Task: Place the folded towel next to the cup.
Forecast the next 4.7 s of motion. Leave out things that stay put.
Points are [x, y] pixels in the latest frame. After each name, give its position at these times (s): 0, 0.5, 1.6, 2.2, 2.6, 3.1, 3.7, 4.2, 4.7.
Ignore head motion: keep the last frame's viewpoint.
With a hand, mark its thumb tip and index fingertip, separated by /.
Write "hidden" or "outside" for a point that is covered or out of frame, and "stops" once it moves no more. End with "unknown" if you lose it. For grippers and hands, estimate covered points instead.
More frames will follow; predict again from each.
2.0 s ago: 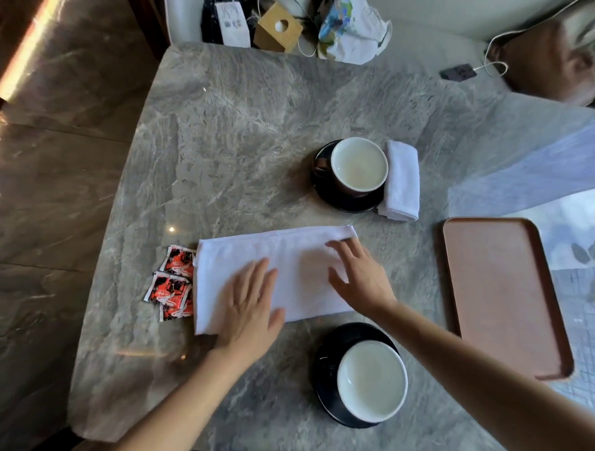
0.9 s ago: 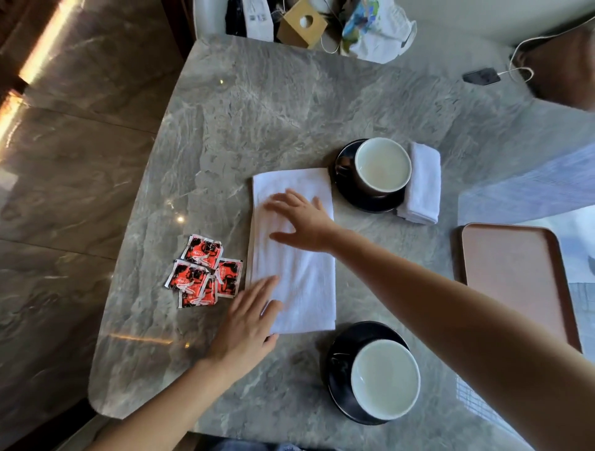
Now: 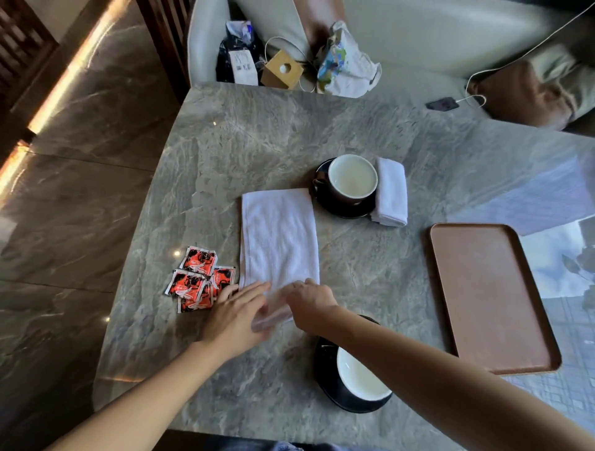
white towel: [280, 253] [279, 256] [294, 310] [289, 307] [286, 299] [280, 275] [283, 273] [288, 271] [288, 269]
left hand: [274, 330]/[264, 316] [267, 308]/[269, 298] [257, 297]/[264, 298] [249, 303]/[240, 293] [286, 323]/[272, 287] [288, 291]/[268, 261] [290, 294]/[262, 258] [281, 324]/[284, 296] [274, 325]/[277, 300]
right hand: [300, 307]/[292, 286] [304, 314]/[306, 295] [310, 264]/[304, 260] [301, 260]/[304, 250] [296, 292]/[292, 272] [296, 261]/[295, 247] [300, 267]/[300, 237] [334, 298]/[325, 281] [328, 283]/[320, 275]

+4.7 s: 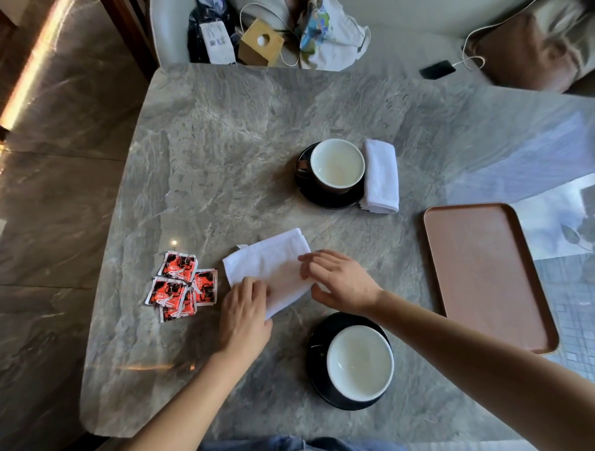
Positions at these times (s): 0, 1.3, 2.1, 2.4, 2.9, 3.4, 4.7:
white towel: [272, 270] [291, 280] [288, 277] [293, 282] [288, 298] [285, 311] [466, 408]
left hand: [261, 329]/[263, 303] [288, 316]/[287, 278] [293, 335]/[283, 287] [292, 325]/[288, 279] [275, 301]/[263, 277] [281, 305]/[266, 290] [421, 413]/[415, 413]
right hand: [315, 283]/[306, 274] [309, 252]/[304, 242] [297, 251]/[297, 226] [301, 242]/[306, 222] [295, 282]/[305, 293] [279, 291]/[283, 277] [426, 336]/[426, 326]

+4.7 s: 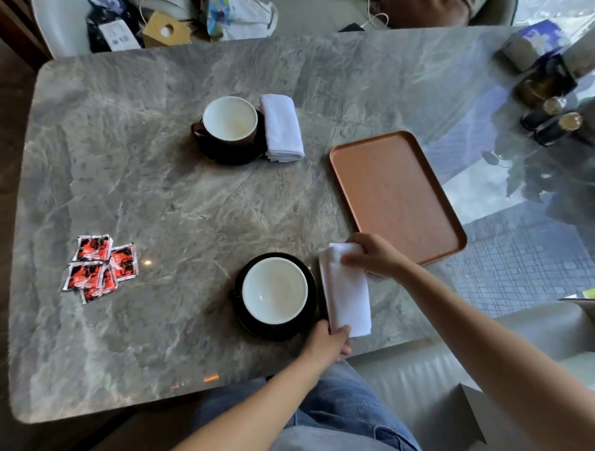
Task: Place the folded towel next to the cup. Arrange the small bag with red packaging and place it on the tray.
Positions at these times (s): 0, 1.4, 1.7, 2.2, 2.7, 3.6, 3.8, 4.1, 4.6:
white towel: [346, 289] [331, 273] stops
bunch of small red packets: [86, 277] [86, 277] [88, 277] [92, 278] [87, 287] [52, 311] [51, 308] [43, 297] [52, 308]
small red packet: [93, 248] [93, 248] [93, 248] [93, 248] [93, 248] [93, 248] [93, 248] [90, 246] [82, 259]
small red packet: [124, 261] [124, 261] [125, 259] [134, 263] [91, 283] hidden hidden hidden hidden
small red packet: [99, 288] [99, 288] [99, 288] [99, 288] [95, 287] [87, 283] [34, 289] hidden hidden
left hand: [347, 326]/[344, 329] [81, 304]/[76, 299] [83, 277]/[66, 273] [88, 282]/[69, 278] [80, 288]/[67, 279] [51, 307]/[53, 292] [44, 294]/[55, 281] [43, 294]/[49, 278] [51, 307]/[42, 293]
right hand: [343, 258]/[344, 250] [181, 246]/[175, 244] [118, 271]/[116, 239] [135, 265]/[130, 249] [97, 283]/[81, 281] [103, 273]/[105, 274] [63, 282]/[58, 288] [70, 242]/[75, 232] [70, 269]/[79, 274]

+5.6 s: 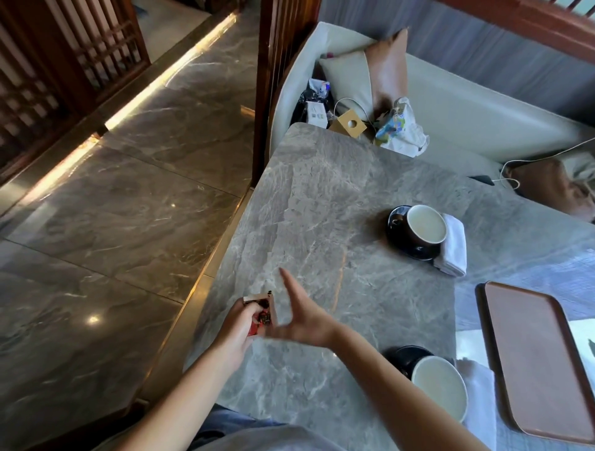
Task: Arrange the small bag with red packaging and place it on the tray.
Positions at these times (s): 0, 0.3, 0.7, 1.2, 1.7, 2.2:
bunch of small red packets: [260, 313] [273, 317] [308, 318] [454, 340] [522, 327] [523, 305]
left hand: [261, 308]/[270, 299] [277, 306]/[285, 303] [312, 308]/[319, 304] [456, 330]/[466, 332] [526, 315]/[535, 321] [525, 287]/[525, 295]
right hand: [255, 330]/[278, 268] [279, 285]/[261, 302] [336, 288]/[315, 296] [491, 326]/[456, 321] [546, 314]/[515, 311] [535, 290]/[525, 293]

